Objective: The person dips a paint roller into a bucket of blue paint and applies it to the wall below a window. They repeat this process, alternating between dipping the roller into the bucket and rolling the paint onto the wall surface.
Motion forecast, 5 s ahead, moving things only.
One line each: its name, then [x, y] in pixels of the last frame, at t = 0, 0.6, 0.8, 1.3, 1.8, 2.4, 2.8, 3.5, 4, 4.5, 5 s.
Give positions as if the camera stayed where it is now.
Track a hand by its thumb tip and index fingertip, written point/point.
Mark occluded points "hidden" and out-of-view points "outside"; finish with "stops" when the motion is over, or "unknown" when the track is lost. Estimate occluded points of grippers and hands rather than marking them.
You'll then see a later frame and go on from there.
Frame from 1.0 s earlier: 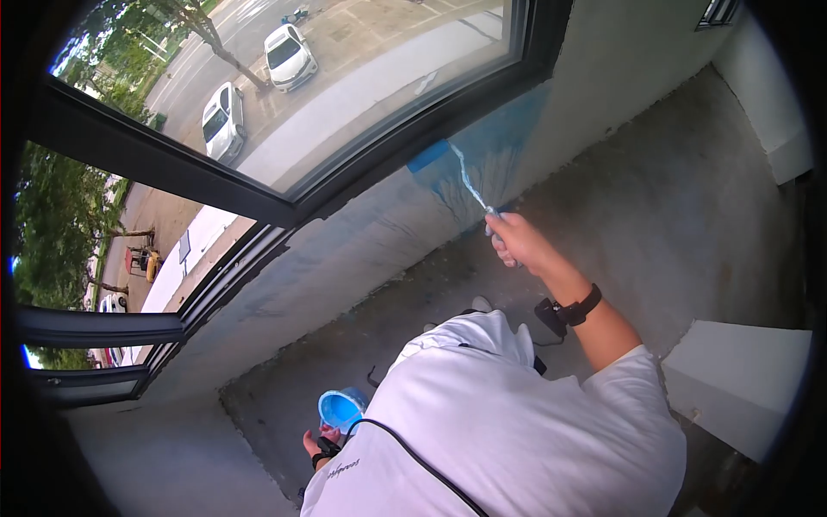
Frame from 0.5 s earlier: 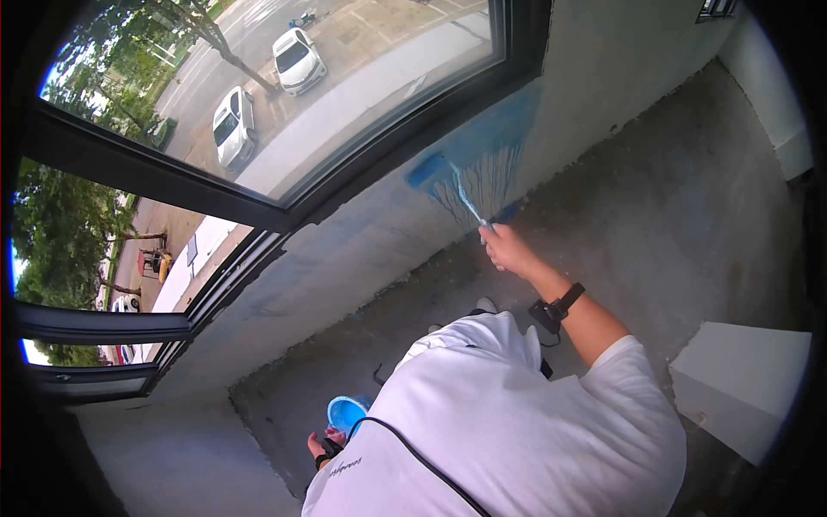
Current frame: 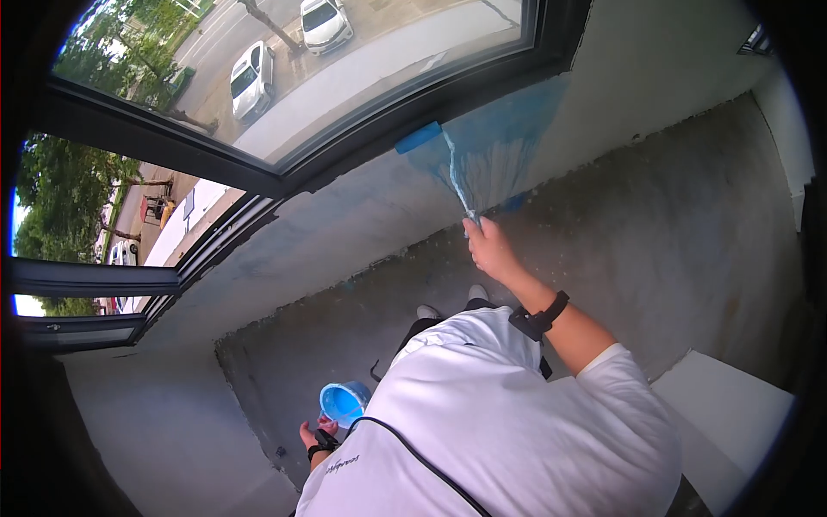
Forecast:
small blue paint roller: [454, 171] [437, 182] [430, 187] [398, 203] [400, 211] [405, 204] [445, 193] [404, 180] [411, 176] [465, 157] [427, 177]
small bucket of blue paint: [344, 403] [347, 420] [340, 413] [304, 373] [295, 364] [302, 369] [302, 366] [313, 388] [333, 398] stops
left hand: [304, 420]/[316, 419] [309, 436]/[322, 434] [304, 425]/[316, 424] [280, 383]/[287, 385] [275, 367]/[281, 370] [275, 374]/[284, 376] [270, 370]/[279, 373] [278, 397]/[288, 398] [295, 410]/[307, 411] stops
right hand: [466, 221]/[471, 238] [457, 225]/[462, 242] [443, 230]/[449, 247] [419, 230]/[423, 248] [411, 227]/[416, 244] [418, 230]/[426, 246] [474, 236]/[491, 238] [449, 196]/[464, 189] [456, 194]/[472, 187] [508, 185]/[523, 183] [469, 194]/[483, 188]

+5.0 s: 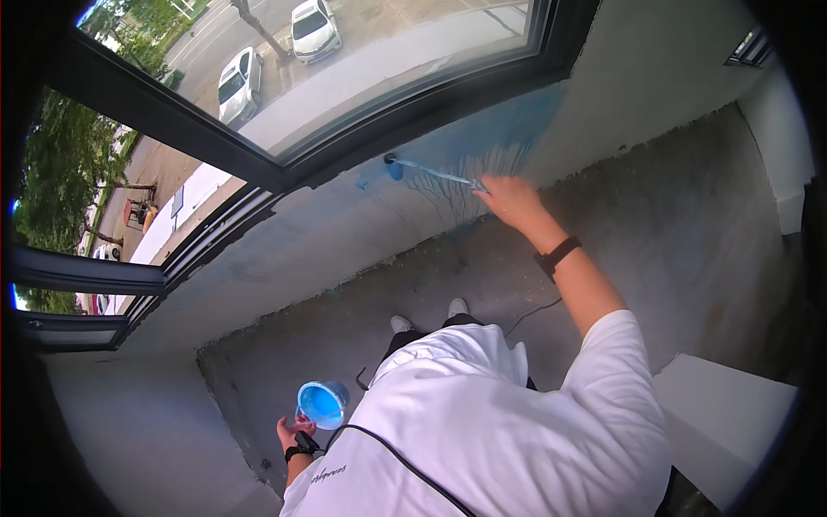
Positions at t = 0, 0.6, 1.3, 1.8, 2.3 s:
small blue paint roller: [437, 174] [394, 195] [396, 197] [449, 182] [393, 213]
right hand: [478, 192]/[492, 187] [434, 206]/[448, 199] [437, 203]/[448, 196] [484, 195]/[494, 189] [427, 235]/[441, 234]

